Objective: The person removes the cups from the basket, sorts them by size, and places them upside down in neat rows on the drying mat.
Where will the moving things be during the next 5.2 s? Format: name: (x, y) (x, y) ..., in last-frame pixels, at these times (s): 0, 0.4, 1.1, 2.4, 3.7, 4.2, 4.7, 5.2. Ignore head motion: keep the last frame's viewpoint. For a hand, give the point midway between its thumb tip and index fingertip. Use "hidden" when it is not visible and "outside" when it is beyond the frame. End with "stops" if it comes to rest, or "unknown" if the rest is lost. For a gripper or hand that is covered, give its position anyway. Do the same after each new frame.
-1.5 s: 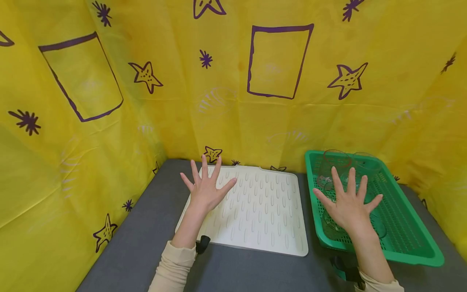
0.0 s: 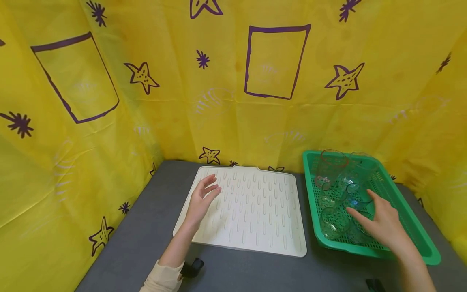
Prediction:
small gray-blue glass cup: (361, 226) (361, 226) (363, 226) (352, 202) (274, 210) (267, 213) (261, 211) (262, 210)
left hand: (214, 182) (214, 189) (215, 194) (221, 199) (261, 212) (262, 215) (258, 210) (256, 208)
right hand: (360, 199) (367, 212) (364, 223) (349, 196) (269, 207) (261, 212) stops

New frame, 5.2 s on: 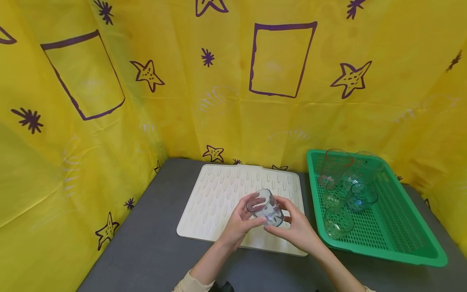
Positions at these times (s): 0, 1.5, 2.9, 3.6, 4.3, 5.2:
small gray-blue glass cup: (266, 208) (267, 212) (236, 183) (220, 172) stops
left hand: (259, 207) (255, 209) (189, 194) (190, 199) stops
right hand: (266, 213) (269, 212) (238, 181) (220, 169) (213, 168) (216, 170)

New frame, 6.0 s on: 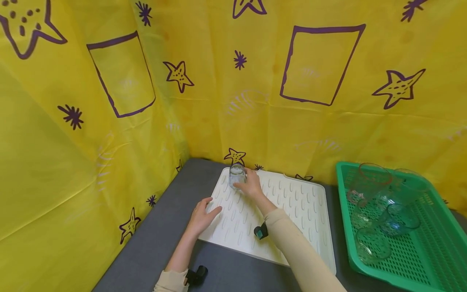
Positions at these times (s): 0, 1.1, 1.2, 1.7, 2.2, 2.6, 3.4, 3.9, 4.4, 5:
small yellow-green glass cup: (373, 246) (373, 246) (373, 246) (373, 246) (373, 246) (373, 246) (373, 246) (375, 245) (378, 237) (367, 215)
left hand: (213, 205) (214, 205) (213, 205) (214, 206) (214, 206) (214, 207) (214, 207) (214, 207) (218, 205) (252, 206)
right hand: (237, 176) (256, 184) (259, 184) (281, 191) (319, 197) (353, 207) (378, 234) (373, 242) (378, 234) (368, 211)

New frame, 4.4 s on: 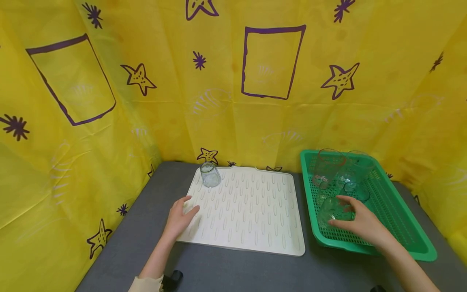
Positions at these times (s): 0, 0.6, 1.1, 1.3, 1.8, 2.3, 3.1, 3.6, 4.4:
small yellow-green glass cup: (334, 213) (321, 195) (281, 202) (272, 208) (265, 213) (260, 210) (266, 218) (265, 222) (261, 215)
left hand: (190, 204) (221, 200) (253, 208) (258, 211) (262, 215) (257, 210) (250, 213) (252, 221) (246, 214)
right hand: (333, 211) (322, 191) (279, 198) (269, 204) (261, 212) (266, 213) (264, 221) (263, 225) (263, 214)

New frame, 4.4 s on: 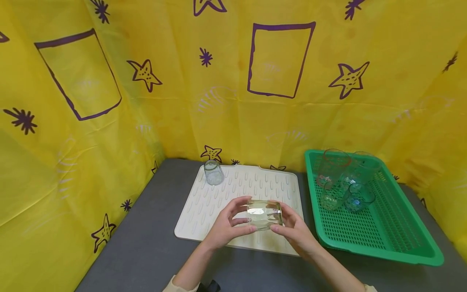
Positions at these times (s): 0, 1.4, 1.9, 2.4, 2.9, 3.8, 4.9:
small yellow-green glass cup: (265, 214) (241, 173) stops
left hand: (250, 213) (191, 212) (191, 212) unknown
right hand: (267, 214) (239, 171) (237, 170) (240, 170) (250, 166) (308, 176) (366, 187)

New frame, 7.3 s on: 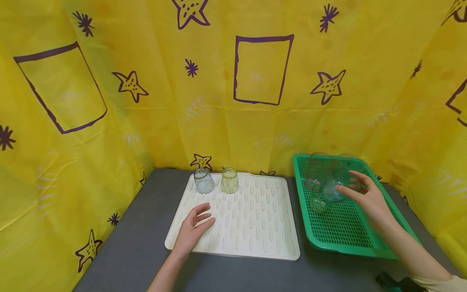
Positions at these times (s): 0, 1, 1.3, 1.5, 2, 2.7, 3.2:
small blue glass cup: (339, 186) (283, 197) (273, 205) (268, 209) (263, 215) (257, 212) (259, 214)
left hand: (208, 213) (247, 205) (254, 207) (258, 211) (260, 216) (253, 211) (255, 214)
right hand: (344, 179) (284, 191) (271, 199) (265, 204) (259, 212) (264, 216) (260, 219)

